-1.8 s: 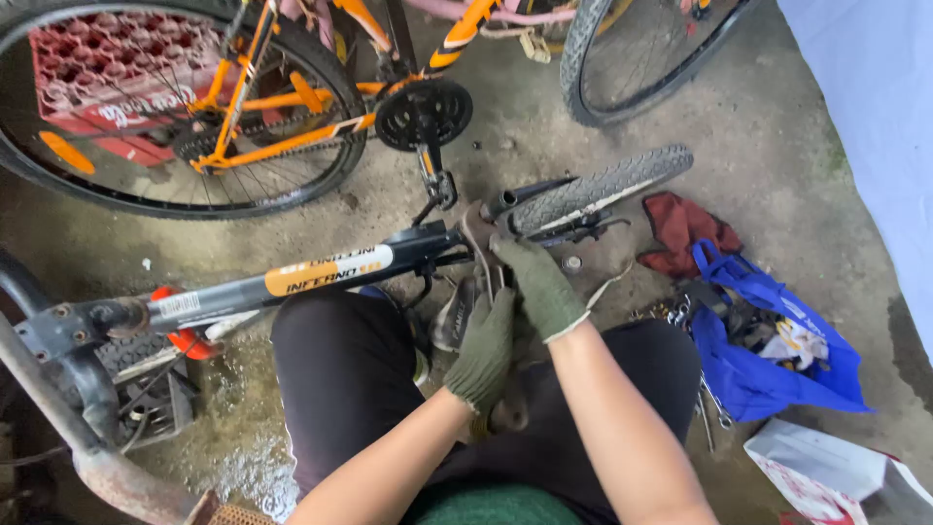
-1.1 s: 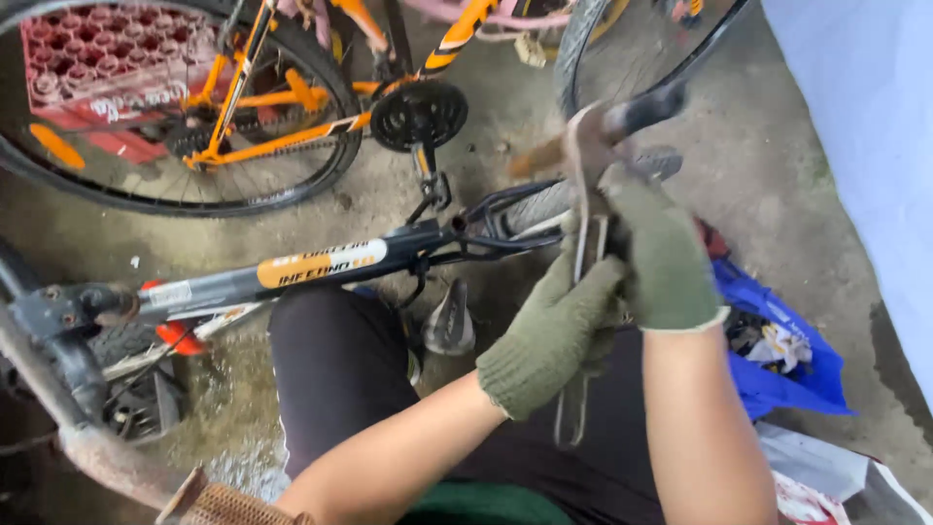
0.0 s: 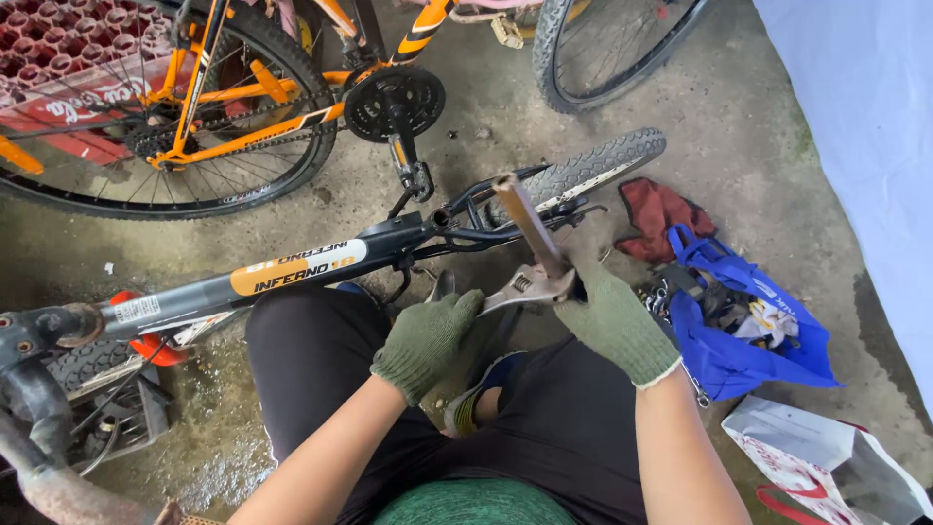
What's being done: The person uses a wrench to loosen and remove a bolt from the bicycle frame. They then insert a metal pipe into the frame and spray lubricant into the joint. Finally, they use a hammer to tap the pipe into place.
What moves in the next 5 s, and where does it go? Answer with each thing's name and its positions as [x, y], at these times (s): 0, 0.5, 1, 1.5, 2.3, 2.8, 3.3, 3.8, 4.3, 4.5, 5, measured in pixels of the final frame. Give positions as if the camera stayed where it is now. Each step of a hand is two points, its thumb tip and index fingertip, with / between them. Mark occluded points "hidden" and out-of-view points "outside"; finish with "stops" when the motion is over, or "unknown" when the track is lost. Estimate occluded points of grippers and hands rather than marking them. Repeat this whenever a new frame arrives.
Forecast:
large adjustable wrench: [474, 306] [484, 323] [473, 324] [459, 316] [475, 319] [479, 319] [482, 323] [457, 319] [492, 318] stops
rusty metal seat post pipe: [542, 245] [544, 258] [545, 268] [565, 257] [578, 266] [597, 252] [602, 253] [698, 250] [591, 322] [573, 324] [566, 308]
left hand: [483, 322]/[474, 306] [485, 334]/[482, 314] [473, 334]/[469, 313] [462, 320]/[457, 310] [481, 328]/[474, 315] [484, 324]/[478, 317] [486, 329]/[479, 320] [463, 333]/[459, 318] [514, 326]/[509, 366] [514, 331]/[515, 359] [513, 334]/[522, 358]
right hand: [553, 296]/[559, 251] [540, 341]/[537, 278] [543, 360]/[537, 299] [512, 230]/[532, 218] [558, 234]/[551, 225] [499, 274]/[505, 261] [545, 244]/[554, 231] [651, 213]/[654, 194] [563, 278]/[577, 268] [524, 284]/[535, 282] [524, 301]/[523, 281]

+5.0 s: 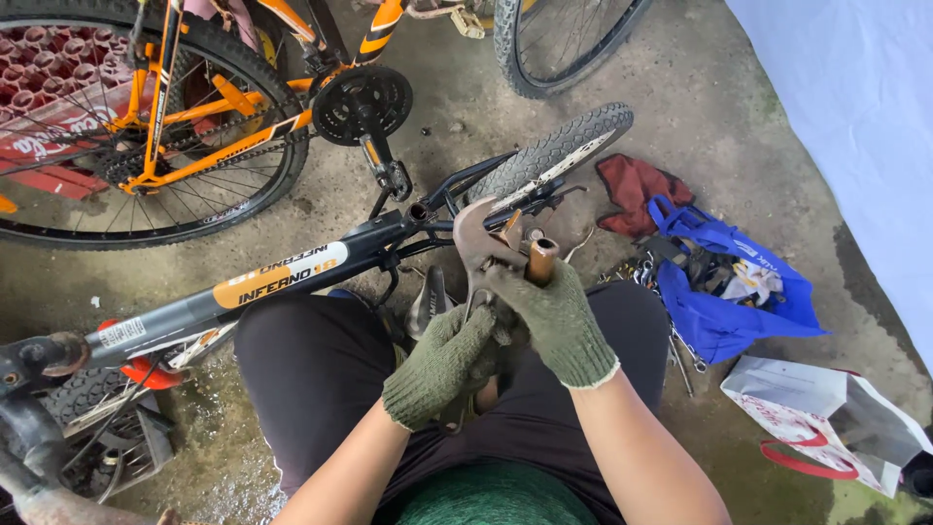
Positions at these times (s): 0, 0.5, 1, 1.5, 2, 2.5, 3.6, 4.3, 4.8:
right hand: [496, 282]/[494, 264] [520, 262]/[499, 258] [499, 273]/[521, 222] [505, 267]/[512, 243] [502, 265]/[522, 210] [495, 270]/[529, 213] [488, 281]/[528, 216] [502, 269]/[525, 220] [497, 277]/[518, 245]

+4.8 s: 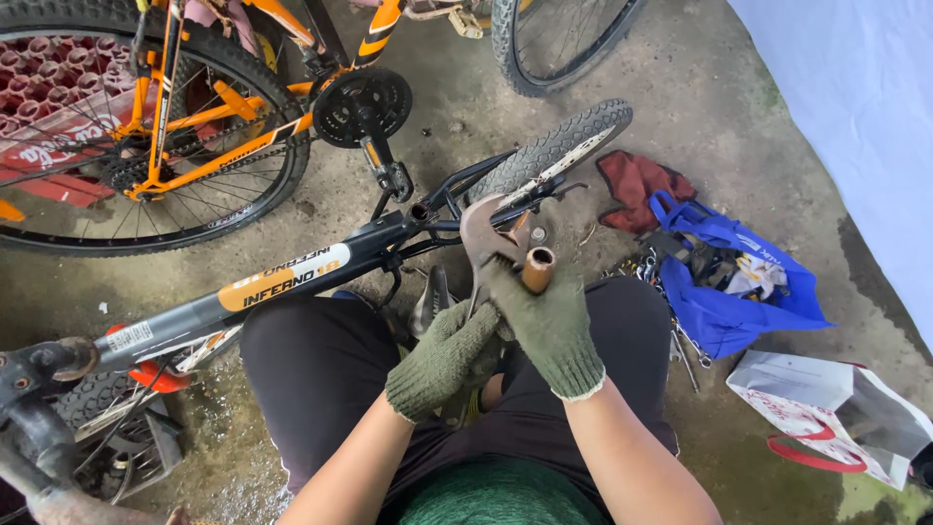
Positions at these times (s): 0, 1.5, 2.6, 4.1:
left hand: [491, 311]/[503, 336] [489, 312]/[503, 335] [491, 307]/[501, 333] [475, 321]/[492, 336]
right hand: [496, 275]/[516, 242] [493, 276]/[527, 229] [487, 283]/[516, 235] [462, 265]/[497, 215]

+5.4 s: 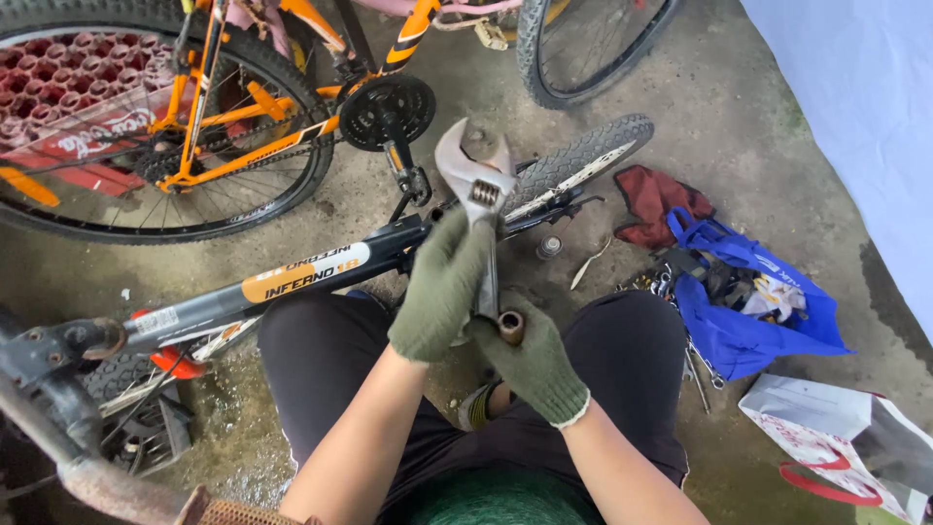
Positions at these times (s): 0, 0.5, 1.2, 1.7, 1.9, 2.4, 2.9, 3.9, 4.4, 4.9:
left hand: [494, 226]/[496, 228] [488, 202]/[489, 223] [482, 203]/[467, 187] [486, 203]/[468, 189] [484, 201]/[471, 197] [484, 202]/[484, 204] [487, 197]/[487, 200] [483, 195]/[463, 181] [490, 213]/[466, 185] [498, 217]/[475, 197]
right hand: [465, 337]/[481, 319] [475, 344]/[479, 321] [478, 339]/[482, 316] [458, 336]/[483, 311] [468, 315]/[488, 311] [460, 323]/[491, 311] [464, 317]/[489, 307] [475, 316]/[483, 303] [479, 321]/[484, 311] [478, 325]/[482, 307]

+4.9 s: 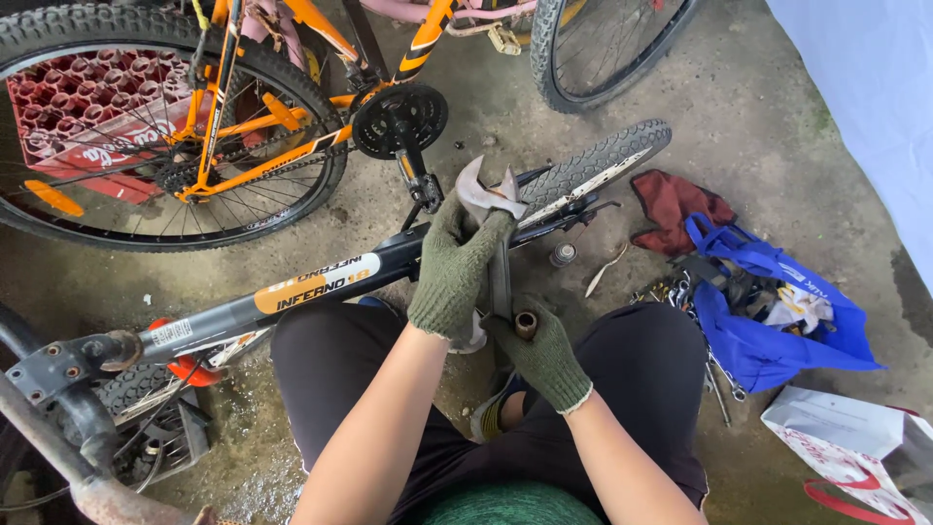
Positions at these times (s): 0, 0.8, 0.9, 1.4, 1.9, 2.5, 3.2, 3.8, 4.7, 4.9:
large adjustable wrench: [497, 249] [491, 245] [489, 244] [488, 244] [486, 244] [483, 242] [487, 242] [494, 256] [510, 279] [509, 283]
left hand: [513, 221]/[491, 199] [504, 218]/[512, 230] [500, 207]/[486, 203] [506, 209]/[485, 190] [497, 207]/[497, 210] [494, 207]/[472, 190] [493, 205]/[478, 189] [523, 234]/[504, 211] [542, 282]/[543, 250] [552, 286]/[542, 265]
right hand: [492, 328]/[496, 310] [490, 326]/[499, 318] [490, 326]/[494, 309] [488, 325]/[493, 309] [487, 327]/[489, 316] [486, 326]/[489, 311] [490, 326]/[493, 303] [475, 320]/[486, 311] [500, 348]/[495, 323] [501, 347]/[496, 326]

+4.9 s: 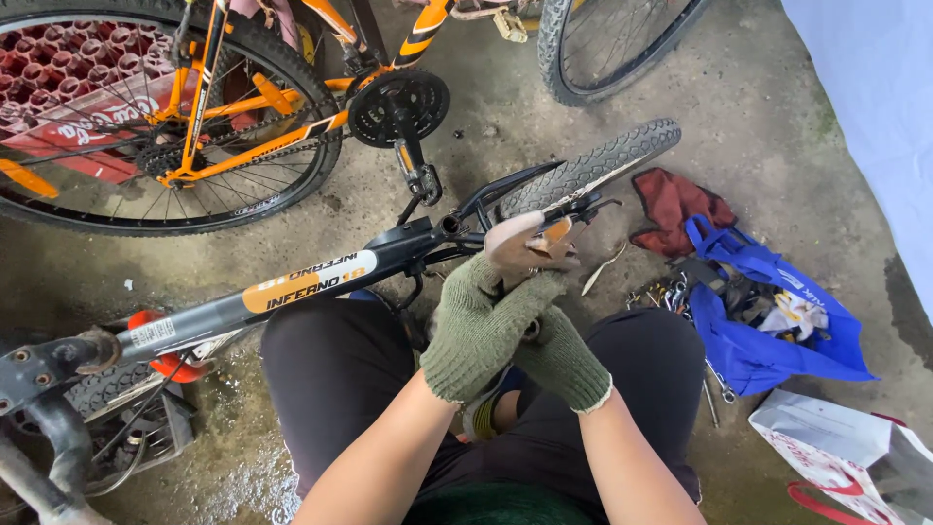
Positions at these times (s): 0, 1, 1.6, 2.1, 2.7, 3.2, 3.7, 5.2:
large adjustable wrench: [515, 284] [502, 267] [476, 269] [489, 281] [483, 283] [489, 280] [498, 280] [507, 281]
rusty metal seat post pipe: [531, 331] [523, 335] [567, 265] [551, 275] [536, 274] hidden hidden hidden
left hand: [564, 292]/[552, 270] [523, 262]/[534, 250] [490, 258]/[486, 284] [516, 279]/[508, 293] [506, 265]/[505, 262] [505, 277]/[515, 270] [512, 278]/[524, 276] [524, 296]/[528, 282]
right hand: [502, 347]/[498, 326] [494, 348]/[492, 317] [536, 259]/[546, 233] [504, 245]/[519, 235] [573, 216]/[523, 208] [564, 229]/[579, 201] [517, 261]/[531, 273] [528, 237]/[529, 246]

